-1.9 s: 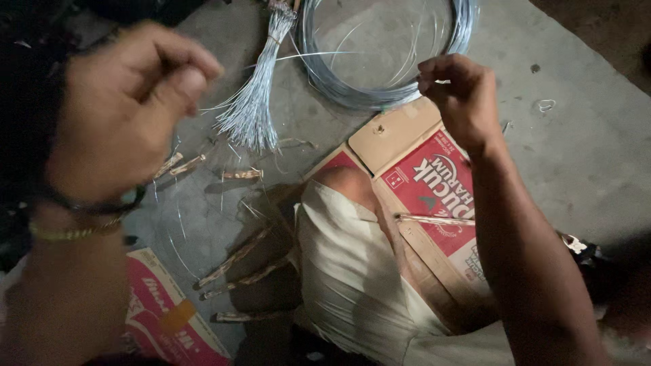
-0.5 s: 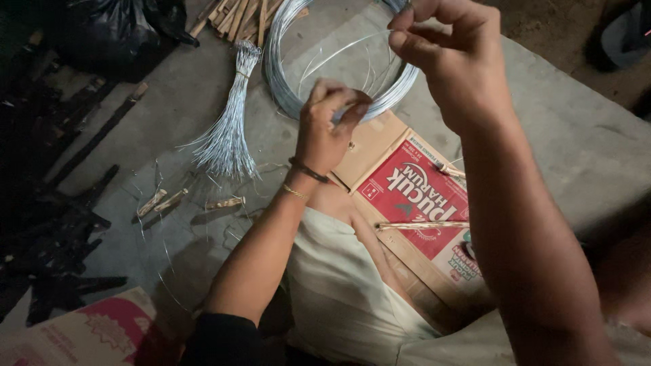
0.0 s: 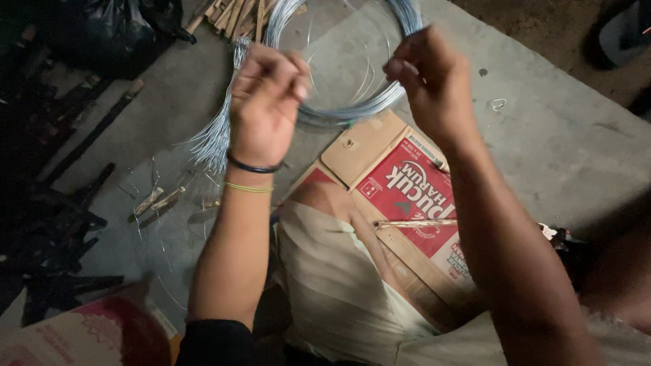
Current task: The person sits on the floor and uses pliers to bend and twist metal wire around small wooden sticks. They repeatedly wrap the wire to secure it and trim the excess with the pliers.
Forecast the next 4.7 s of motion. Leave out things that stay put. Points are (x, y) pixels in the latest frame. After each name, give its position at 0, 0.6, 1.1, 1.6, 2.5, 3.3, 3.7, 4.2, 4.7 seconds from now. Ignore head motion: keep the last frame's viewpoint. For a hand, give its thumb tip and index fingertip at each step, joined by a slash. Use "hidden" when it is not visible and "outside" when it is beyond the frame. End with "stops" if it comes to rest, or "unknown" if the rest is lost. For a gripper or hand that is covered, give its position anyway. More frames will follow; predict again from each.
short wooden stick with twisted wire: (169, 199) (169, 199) (169, 199) (169, 199) (144, 161) (16, 222) (37, 253) (19, 242) hidden
long rough wooden stick: (204, 276) (204, 276) (204, 276) (204, 276) (204, 276) (187, 207) (184, 252) (178, 255) (194, 223)
thin silver wire strand: (351, 67) (284, 102) hidden hidden (309, 205) (291, 204) (290, 206) (292, 201) hidden
left hand: (279, 74)/(281, 75) (253, 78)/(250, 77) (212, 148)/(210, 147) (198, 179)/(179, 176) (161, 170)/(163, 158) (103, 207)/(92, 169) (91, 208)/(103, 189) (92, 205)/(80, 197) outside
right hand: (393, 63)/(401, 48) (594, 76)/(593, 66) (512, 132)/(509, 120) (383, 205)/(377, 198) (337, 225)/(331, 218) (232, 234)/(192, 221) (217, 234)/(182, 226) (211, 223)/(187, 215) (294, 161)/(293, 160)

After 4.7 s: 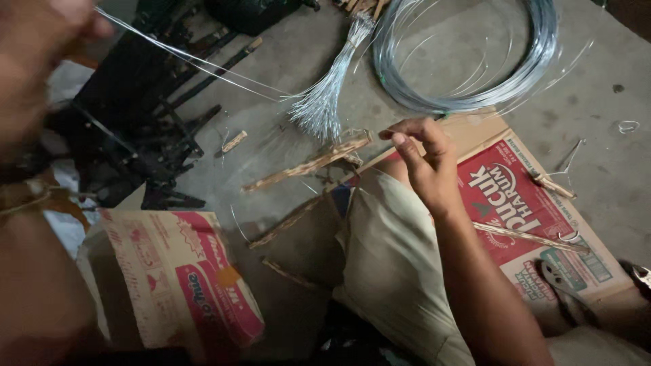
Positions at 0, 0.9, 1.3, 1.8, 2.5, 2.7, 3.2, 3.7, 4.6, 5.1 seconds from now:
long rough wooden stick: (305, 167) (270, 191) (268, 197) (268, 149) (273, 163) stops
thin silver wire strand: hidden hidden hidden outside outside (618, 207) (610, 207) (604, 207) (621, 192) (635, 195)
left hand: (100, 29)/(103, 24) (155, 119)/(147, 113) (213, 124)/(201, 117) (245, 95)/(236, 85) (462, 153)/(477, 122) (471, 159)/(484, 114) (515, 158)/(524, 152) (487, 147)/(508, 147) (497, 185)/(513, 188) (508, 184)/(519, 186)
right hand: (395, 137)/(393, 136) (462, 143)/(459, 137) (585, 171)/(583, 167) (649, 205)/(646, 201) outside outside outside outside outside (608, 312)/(632, 298)

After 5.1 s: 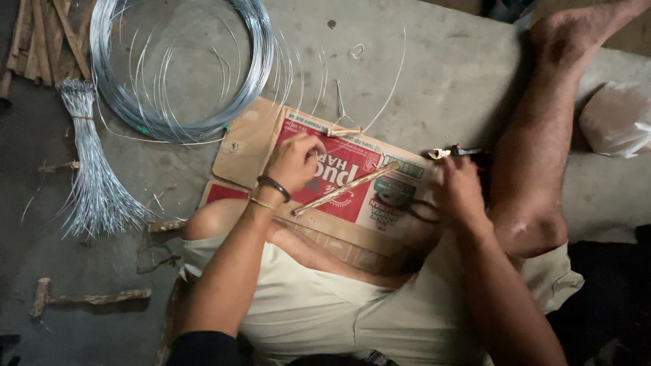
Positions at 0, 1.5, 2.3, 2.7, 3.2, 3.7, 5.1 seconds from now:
short wooden stick with looped wire hook: (344, 132) (339, 131) (357, 126) (364, 120) (362, 138) (369, 160) (368, 148)
thin silver wire strand: (387, 102) (512, 122) (467, 135) (445, 146) (399, 141) (395, 158) (395, 143)
left hand: (313, 153)/(321, 149) (333, 142)/(334, 128) (364, 138)/(350, 95) (364, 129)/(366, 113) (374, 143)/(383, 134) (380, 180)/(381, 163) (383, 178)/(391, 146)
right hand: (436, 183)/(440, 163) (531, 145)/(523, 142) (497, 159)/(498, 153) (465, 163)/(453, 138) (415, 157)/(402, 134) (397, 168)/(396, 153) (394, 143)/(400, 135)

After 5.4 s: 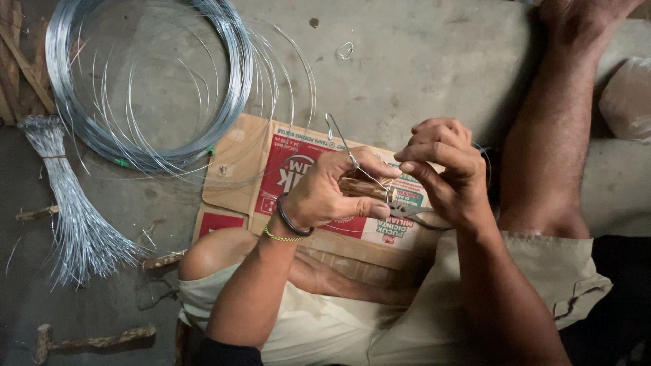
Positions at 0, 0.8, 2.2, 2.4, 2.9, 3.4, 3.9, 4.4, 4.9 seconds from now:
short wooden stick with looped wire hook: (368, 189) (358, 175) (361, 161) (360, 159) (359, 159) (361, 161) (366, 158) stops
thin silver wire strand: (398, 172) (390, 167) (350, 246) (351, 248) (351, 246) (351, 247) (352, 256) stops
left hand: (386, 216)/(394, 177) (379, 195)/(379, 167) (371, 163)/(379, 150) (369, 160)/(377, 149) (372, 160)/(378, 148) (373, 167)/(380, 154) (382, 163)/(384, 148) (375, 154)/(378, 143) (375, 154)/(379, 142)
right hand: (397, 168)/(403, 157) (399, 165)/(396, 158) (385, 178)/(388, 167) (384, 173)/(387, 162) (382, 168)/(387, 166) (384, 170)/(390, 171) (389, 164)/(395, 167) (397, 164)/(390, 169) (400, 166)/(389, 164)

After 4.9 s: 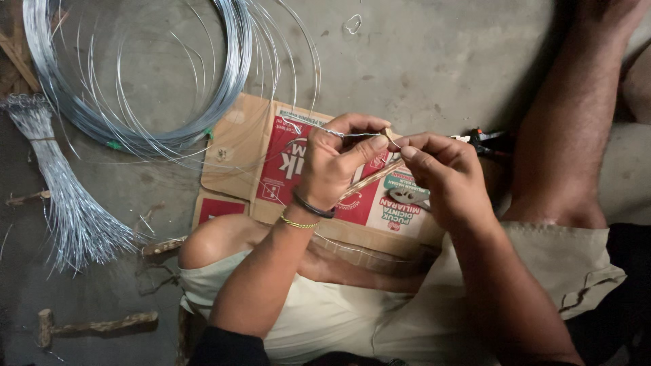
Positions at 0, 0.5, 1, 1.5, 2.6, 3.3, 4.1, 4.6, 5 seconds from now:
short wooden stick with looped wire hook: (371, 138) (373, 141) (375, 132) (376, 131) (372, 136) (361, 127) (372, 150) (372, 158) (378, 161)
thin silver wire strand: (356, 249) (357, 252) (358, 253) (359, 261) (343, 246) (340, 239) (340, 229) stops
left hand: (380, 140)/(385, 126) (383, 144)/(384, 129) (378, 136)/(379, 122) (372, 135)/(374, 122) (365, 138)/(371, 130) (357, 130)/(363, 121) (369, 151)/(375, 142) (367, 161)/(377, 147) (373, 166)/(381, 152)
right hand: (406, 152)/(394, 149) (413, 150)/(395, 143) (409, 149)/(390, 140) (402, 154)/(385, 138) (395, 160)/(391, 136) (424, 213)/(421, 185) (412, 220)/(386, 195) (411, 212)/(390, 199) (418, 212)/(389, 188)

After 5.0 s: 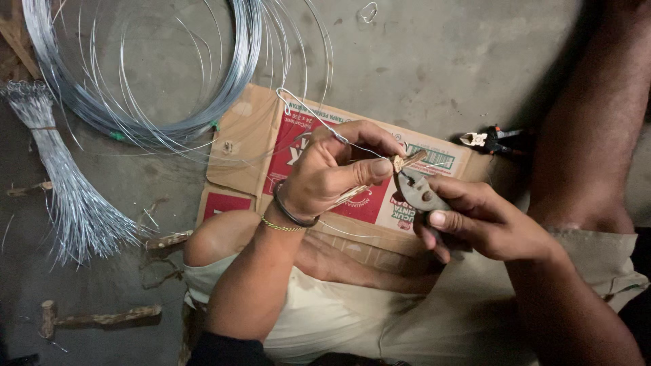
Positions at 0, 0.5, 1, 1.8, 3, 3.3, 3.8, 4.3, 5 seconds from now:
short wooden stick with looped wire hook: (392, 163) (391, 149) (389, 165) (397, 186) (392, 162) (395, 171) (399, 180) (398, 178) (392, 168)
gray metal pliers: (423, 199) (419, 169) (419, 217) (422, 226) (418, 213) (414, 219) (417, 223) (420, 219) (420, 212)
thin silver wire strand: (346, 233) (483, 135) (486, 156) (483, 202) (474, 232) (476, 230) (479, 228) (485, 220) (477, 223)
left hand: (387, 168)/(396, 153) (385, 151)/(394, 145) (381, 165)/(392, 153) (391, 185)/(401, 177) (384, 163)/(395, 155) (387, 171)/(398, 161) (388, 181)/(400, 169) (389, 180)/(400, 169) (383, 169)/(394, 159)
right hand: (432, 215)/(401, 187) (435, 187)/(429, 152) (437, 228)/(400, 223) (435, 239)/(400, 216) (427, 230)/(401, 209) (429, 236)/(397, 222) (430, 238)/(395, 224) (432, 236)/(402, 219) (428, 228)/(396, 204)

